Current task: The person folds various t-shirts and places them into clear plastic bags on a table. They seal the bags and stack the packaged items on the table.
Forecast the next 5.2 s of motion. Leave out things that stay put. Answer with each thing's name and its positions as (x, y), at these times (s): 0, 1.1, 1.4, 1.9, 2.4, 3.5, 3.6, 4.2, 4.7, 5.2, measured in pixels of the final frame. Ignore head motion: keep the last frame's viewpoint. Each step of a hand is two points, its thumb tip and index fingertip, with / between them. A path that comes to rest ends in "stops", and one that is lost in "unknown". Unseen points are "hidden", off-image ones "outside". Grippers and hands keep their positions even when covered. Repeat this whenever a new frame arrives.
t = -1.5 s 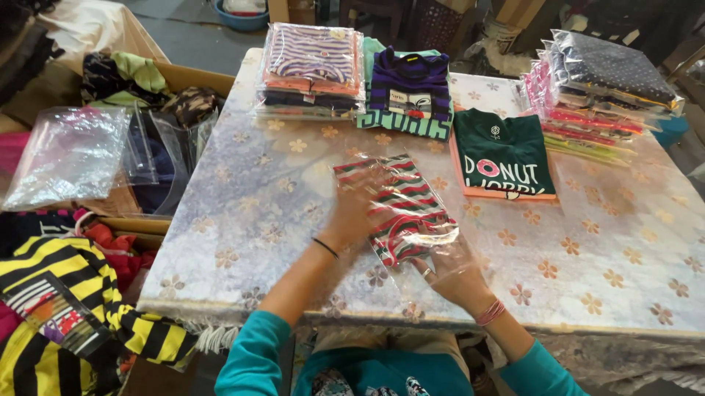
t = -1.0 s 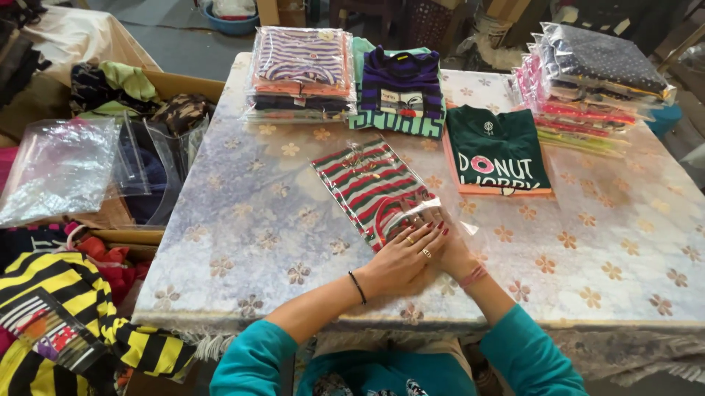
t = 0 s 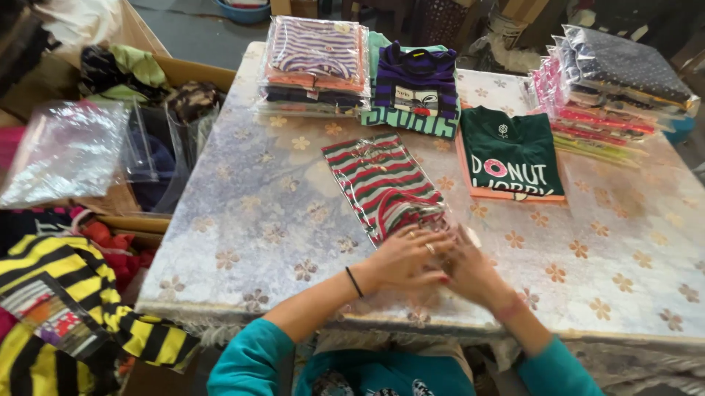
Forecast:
red, green and grey striped t-shirt in clear bag: (386, 191) (389, 193) (392, 189) (426, 192) (417, 230) (416, 245) (417, 245) (394, 213) outside (337, 36)
left hand: (441, 272)/(453, 238) (374, 233)/(355, 213) (357, 242)/(388, 228) (391, 195)/(402, 190) (380, 159)/(381, 163) (391, 190)/(393, 185) (380, 197)/(380, 194) (387, 173)/(373, 168) (336, 32)/(342, 10) (317, 84)/(316, 62)
right hand: (438, 274)/(428, 238) (444, 209)/(442, 187) (455, 204)/(447, 193) (480, 189)/(486, 178) (460, 172)/(451, 165) (452, 198)/(455, 176) (452, 198)/(452, 171) (459, 179)/(443, 170) (471, 176)/(445, 176) (467, 172)/(442, 172)

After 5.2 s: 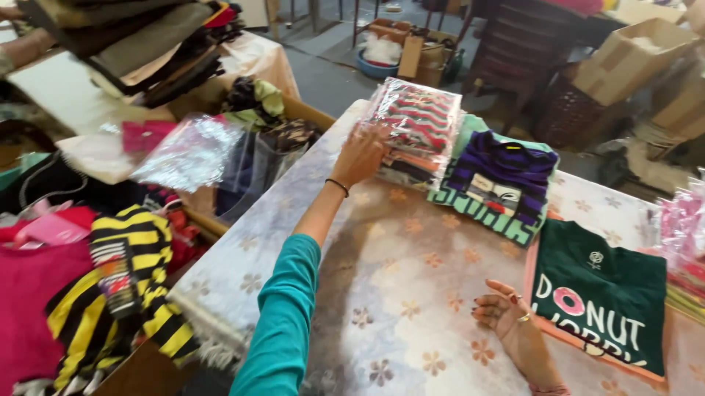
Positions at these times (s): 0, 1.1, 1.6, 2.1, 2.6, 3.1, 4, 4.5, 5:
red, green and grey striped t-shirt in clear bag: (416, 116) (406, 127) stops
clear plastic bag with round stickers: hidden hidden hidden hidden hidden hidden (263, 167) (399, 271) (395, 264)
bunch of empty clear plastic bags: (193, 152) (188, 154) (256, 165) (250, 176) (250, 164) (260, 157) (260, 174) (259, 187) (219, 171)
left hand: (383, 153)/(388, 134) (207, 175)/(192, 164) (252, 174)/(249, 181) (261, 174)/(247, 163) (233, 159)/(233, 162) (245, 159)/(243, 170) (286, 175)/(288, 172) (432, 358)/(433, 342) (256, 193)/(201, 178)
right hand: (516, 296)/(487, 283) (516, 301)/(494, 294) (510, 302)/(490, 297) (504, 311)/(488, 304) (491, 316)/(481, 306) (493, 324)/(483, 313) (486, 313)/(477, 303) (455, 336)/(466, 296) (437, 337)/(436, 308)

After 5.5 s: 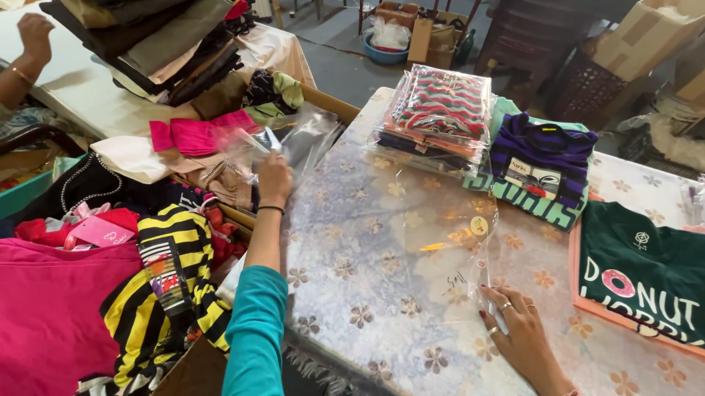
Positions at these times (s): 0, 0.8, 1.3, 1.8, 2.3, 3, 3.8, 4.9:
purple and black striped t-shirt: (542, 160) (542, 160) (542, 160) (542, 160) (542, 160) (542, 160) (525, 153) (476, 256)
clear plastic bag with round stickers: (443, 240) (443, 239) (425, 256) (466, 333) (475, 295) (425, 298) (444, 263) (415, 279)
bunch of empty clear plastic bags: (286, 145) (292, 156) (295, 156) (262, 169) stops
left hand: (287, 165)/(284, 161) (283, 193)/(276, 197) (341, 161)/(330, 158) (435, 273)/(422, 262) (429, 250)/(422, 238) (476, 313)/(464, 270) (478, 329)/(506, 313) (447, 236)/(435, 228)
right hand: (487, 316)/(486, 287) (479, 320)/(479, 295) (505, 308)/(502, 292) (556, 309)/(550, 287) (504, 312)/(522, 285) (498, 306)/(491, 279) (553, 199)/(554, 189) (494, 306)/(488, 286)

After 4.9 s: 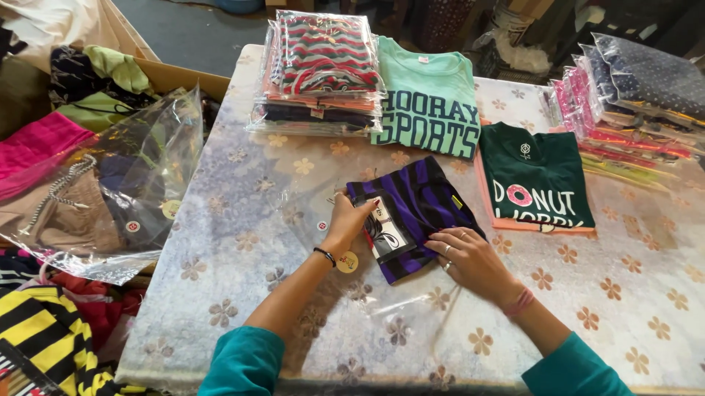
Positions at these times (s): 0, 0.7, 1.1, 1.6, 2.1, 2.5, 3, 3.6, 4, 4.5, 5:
purple and black striped t-shirt: (412, 217) (416, 220) (420, 218) (419, 217) (415, 215) (417, 219) (417, 225) (437, 223) (498, 207) (558, 227) (553, 234)
clear plastic bag with round stickers: (358, 270) (358, 270) (358, 270) (358, 270) (358, 270) (358, 270) (358, 270) (358, 270) (362, 252) (368, 247) (360, 233)
left hand: (374, 200)/(358, 194) (375, 207)/(364, 189) (376, 207)/(363, 190) (371, 206)/(359, 190) (375, 207)/(360, 192) (375, 201)/(370, 182) (371, 200)/(363, 169) (425, 262)/(423, 244) (437, 297)/(442, 267) (442, 294)/(448, 277) (398, 230)/(406, 232)
right hand: (438, 258)/(429, 241) (426, 168)/(430, 158) (437, 162)/(443, 151) (473, 226)/(474, 226) (458, 240)/(454, 219) (401, 190)/(383, 159) (430, 215)/(422, 199) (435, 245)/(431, 234) (503, 206)/(497, 195) (563, 199)/(542, 194) (547, 210)/(543, 200)

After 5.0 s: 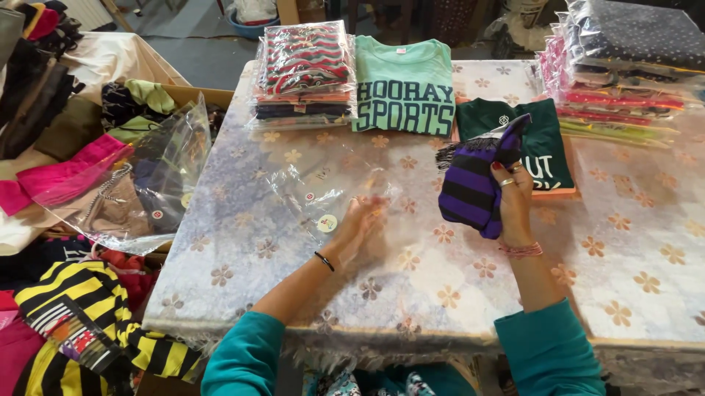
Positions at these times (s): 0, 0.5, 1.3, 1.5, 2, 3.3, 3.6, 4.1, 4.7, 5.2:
purple and black striped t-shirt: (478, 179) (375, 230) (391, 256) (368, 211) (377, 204) (408, 232) (425, 195) (398, 192) (410, 201) (399, 219)
clear plastic bag with round stickers: (333, 204) (324, 206) (319, 162) (333, 165) (371, 176) (380, 170) (430, 184) (411, 204) (406, 203) (397, 205)
left hand: (367, 200)/(378, 202) (357, 201)/(380, 182) (393, 209)/(415, 184) (413, 223)/(434, 203) (434, 243)/(436, 206) (400, 206)/(401, 176) (438, 248)/(450, 229) (435, 261)/(459, 244) (370, 192)/(387, 189) (363, 191)/(364, 178)
right hand: (496, 166)/(492, 157) (389, 257)/(375, 241) (388, 243)/(375, 225) (385, 234)/(386, 210) (417, 218)/(402, 196) (406, 216)/(401, 201) (409, 211)/(407, 190) (413, 212)/(407, 203) (404, 209)/(410, 178) (404, 217)/(393, 195)

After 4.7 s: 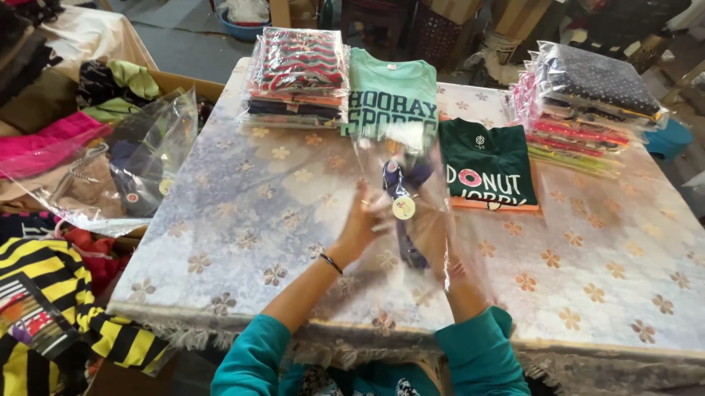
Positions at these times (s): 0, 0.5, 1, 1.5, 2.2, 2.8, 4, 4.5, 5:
purple and black striped t-shirt: (407, 204) (393, 220) (403, 213) (395, 207) (396, 195) (396, 198) (388, 186) (388, 192) (399, 198)
clear plastic bag with round stickers: (404, 204) (395, 206) (402, 211) (400, 201) (399, 197) (393, 194) (396, 196) (395, 209) (405, 215)
left hand: (368, 191)/(384, 191) (360, 191)/(361, 178) (359, 190)/(357, 178) (360, 187)/(354, 175) (354, 176)/(348, 167) (352, 175)/(344, 168) (422, 251)/(433, 225) (429, 262)/(441, 237) (441, 282)/(456, 258)
right hand: (402, 210)/(410, 180) (400, 218)/(391, 196) (427, 224)/(423, 192) (409, 218)/(400, 201) (373, 188)/(381, 168) (368, 202)/(376, 171) (395, 225)/(390, 200) (383, 245)/(378, 222) (397, 247)/(417, 211)

